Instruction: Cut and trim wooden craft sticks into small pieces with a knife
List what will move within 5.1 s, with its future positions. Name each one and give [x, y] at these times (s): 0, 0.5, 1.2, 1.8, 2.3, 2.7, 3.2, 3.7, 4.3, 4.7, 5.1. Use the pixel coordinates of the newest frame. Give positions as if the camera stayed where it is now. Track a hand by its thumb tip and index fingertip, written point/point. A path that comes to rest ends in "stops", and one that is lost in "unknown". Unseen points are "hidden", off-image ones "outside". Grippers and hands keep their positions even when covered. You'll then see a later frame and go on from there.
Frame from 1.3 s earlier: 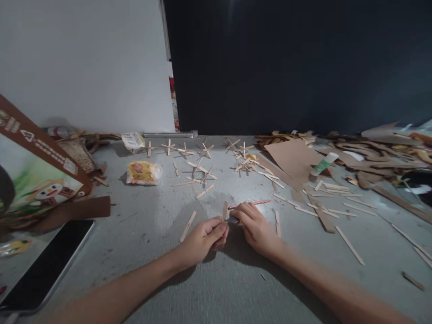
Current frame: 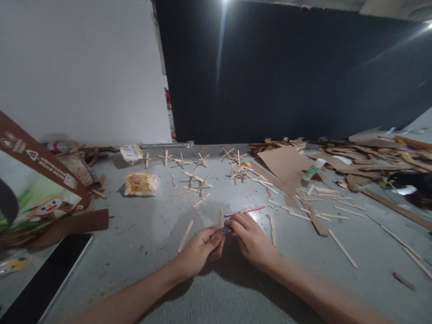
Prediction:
yellow and black utility knife: [229, 229] [232, 230] [245, 233] [249, 233] [244, 230] [247, 232] [247, 229] [238, 233] [239, 226] stops
wooden craft stick: [221, 222] [221, 226] [225, 229] [226, 230] [220, 218] [225, 232] [225, 227] [220, 234] [214, 226] [216, 233] [215, 230]
left hand: [223, 230]/[216, 246] [222, 229]/[221, 246] [227, 236]/[223, 252] [222, 230]/[221, 247] [218, 226]/[213, 243] [222, 236]/[213, 250] [221, 231]/[225, 237] [218, 234]/[221, 236] [203, 244]/[212, 245] [207, 228]/[214, 220] [213, 235]/[217, 235]
right hand: [234, 228]/[222, 230] [235, 228]/[219, 218] [228, 232]/[229, 236] [229, 227]/[232, 237] [239, 228]/[230, 208] [248, 229]/[228, 226] [248, 225]/[229, 223] [237, 228]/[230, 228] [237, 226]/[230, 220] [238, 231]/[232, 227] [242, 232]/[238, 229]

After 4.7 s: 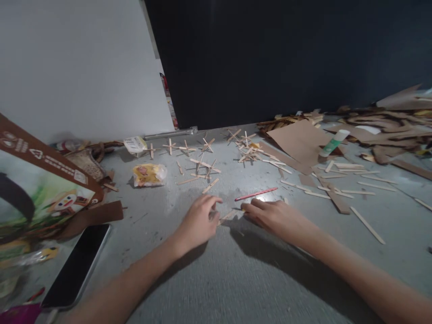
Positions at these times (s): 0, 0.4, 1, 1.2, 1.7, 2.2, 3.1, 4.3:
yellow and black utility knife: [250, 212] [252, 211] [256, 208] [254, 209] [247, 216] [244, 215] [235, 208] [250, 207]
wooden craft stick: [227, 217] [225, 214] [225, 206] [223, 206] [223, 210] stops
left hand: [217, 213]/[224, 204] [223, 219]/[228, 219] [223, 217]/[233, 209] [220, 212]/[229, 206] [227, 225]/[227, 211] [227, 226]/[227, 211] [228, 226]/[228, 210] [229, 226]/[229, 196]
right hand: [249, 214]/[243, 211] [253, 214]/[249, 212] [266, 212]/[245, 203] [262, 213]/[242, 205] [255, 217]/[236, 210] [249, 217]/[236, 210] [251, 208]/[230, 207] [239, 211]/[240, 213]

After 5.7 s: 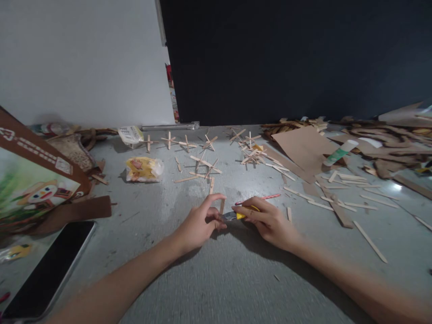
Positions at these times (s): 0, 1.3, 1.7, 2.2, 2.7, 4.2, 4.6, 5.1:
yellow and black utility knife: [244, 214] [242, 217] [241, 217] [242, 217] [242, 217] [248, 228] [252, 234] [257, 220]
wooden craft stick: [221, 212] [220, 214] [218, 214] [220, 214] [219, 214] [231, 220] [236, 222] [226, 214]
left hand: [220, 223]/[225, 201] [218, 225]/[227, 205] [216, 226]/[227, 204] [217, 226]/[227, 203] [217, 225]/[225, 201] [235, 235]/[234, 207] [236, 240]/[236, 218] [236, 225]/[227, 209]
right hand: [249, 214]/[230, 210] [247, 215]/[226, 213] [247, 215]/[225, 212] [248, 216]/[226, 212] [248, 215]/[225, 211] [232, 228]/[233, 229] [235, 231]/[235, 237] [237, 217]/[234, 220]

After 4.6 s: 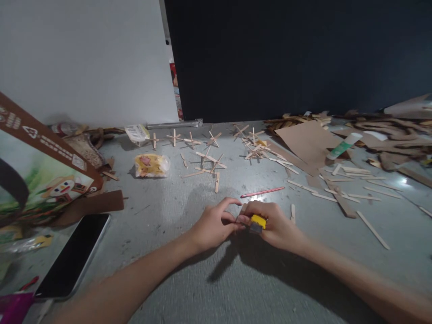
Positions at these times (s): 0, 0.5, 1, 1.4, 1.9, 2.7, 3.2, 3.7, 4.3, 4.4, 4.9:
yellow and black utility knife: [258, 222] [263, 210] [259, 218] [258, 222] [256, 223] [252, 203] [251, 204] stops
wooden craft stick: [242, 212] [232, 205] [236, 209] [237, 210] [233, 209] [229, 202] [229, 202] [230, 203] [230, 201] stops
left hand: [242, 229]/[242, 209] [242, 214]/[233, 200] [239, 222]/[238, 208] [238, 222]/[239, 210] [237, 217]/[235, 204] [239, 209]/[230, 202] [239, 209]/[233, 213] [237, 206]/[233, 219] [239, 205]/[230, 222] stops
right hand: [242, 220]/[242, 225] [244, 207]/[240, 210] [240, 215]/[239, 220] [240, 220]/[244, 226] [243, 218]/[246, 222] [255, 202]/[242, 202] [254, 203]/[241, 202] [253, 203]/[238, 200] stops

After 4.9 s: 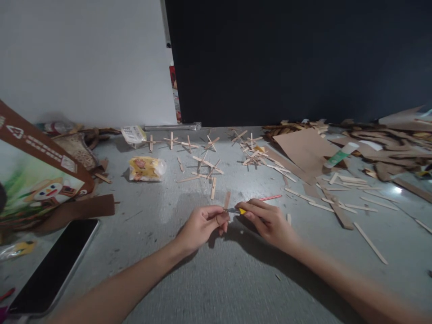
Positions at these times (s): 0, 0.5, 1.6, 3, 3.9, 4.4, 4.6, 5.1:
yellow and black utility knife: [244, 212] [243, 213] [248, 212] [245, 211] [246, 213] [249, 216] [249, 216] [255, 212]
left hand: [233, 213]/[224, 231] [234, 213]/[224, 231] [236, 217]/[227, 227] [232, 213]/[225, 226] [233, 213]/[222, 228] [233, 216]/[224, 229] [234, 217]/[225, 229] [237, 222]/[230, 229]
right hand: [246, 212]/[232, 210] [243, 211]/[232, 213] [247, 210]/[235, 213] [245, 211]/[233, 210] [243, 211]/[234, 215] [243, 211]/[260, 228] [244, 210]/[261, 227] [250, 203]/[251, 222]

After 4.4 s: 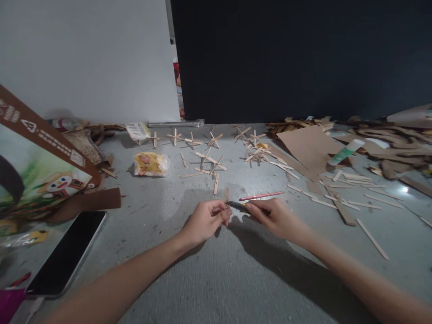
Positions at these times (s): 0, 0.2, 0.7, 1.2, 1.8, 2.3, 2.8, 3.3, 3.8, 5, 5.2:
yellow and black utility knife: [250, 210] [251, 210] [257, 206] [252, 209] [249, 218] [248, 221] [249, 225] [253, 235] [240, 239] [257, 233] [259, 234]
wooden craft stick: [225, 203] [227, 205] [230, 206] [237, 212] [220, 199] [221, 199] [225, 199] [223, 199] [223, 195] stops
left hand: [236, 209]/[226, 222] [236, 211]/[227, 222] [239, 215]/[232, 223] [239, 226]/[237, 230] [229, 201]/[217, 203] [229, 205]/[220, 203] [225, 205]/[225, 205] [226, 198]/[226, 202] stops
right hand: [245, 205]/[261, 222] [246, 204]/[263, 221] [252, 197]/[253, 216] [236, 216]/[240, 222] [242, 217]/[236, 213] [241, 222]/[232, 217] [239, 221]/[241, 232] [238, 217]/[226, 213] [232, 225]/[220, 216] [244, 214]/[229, 211] [245, 213]/[229, 213]

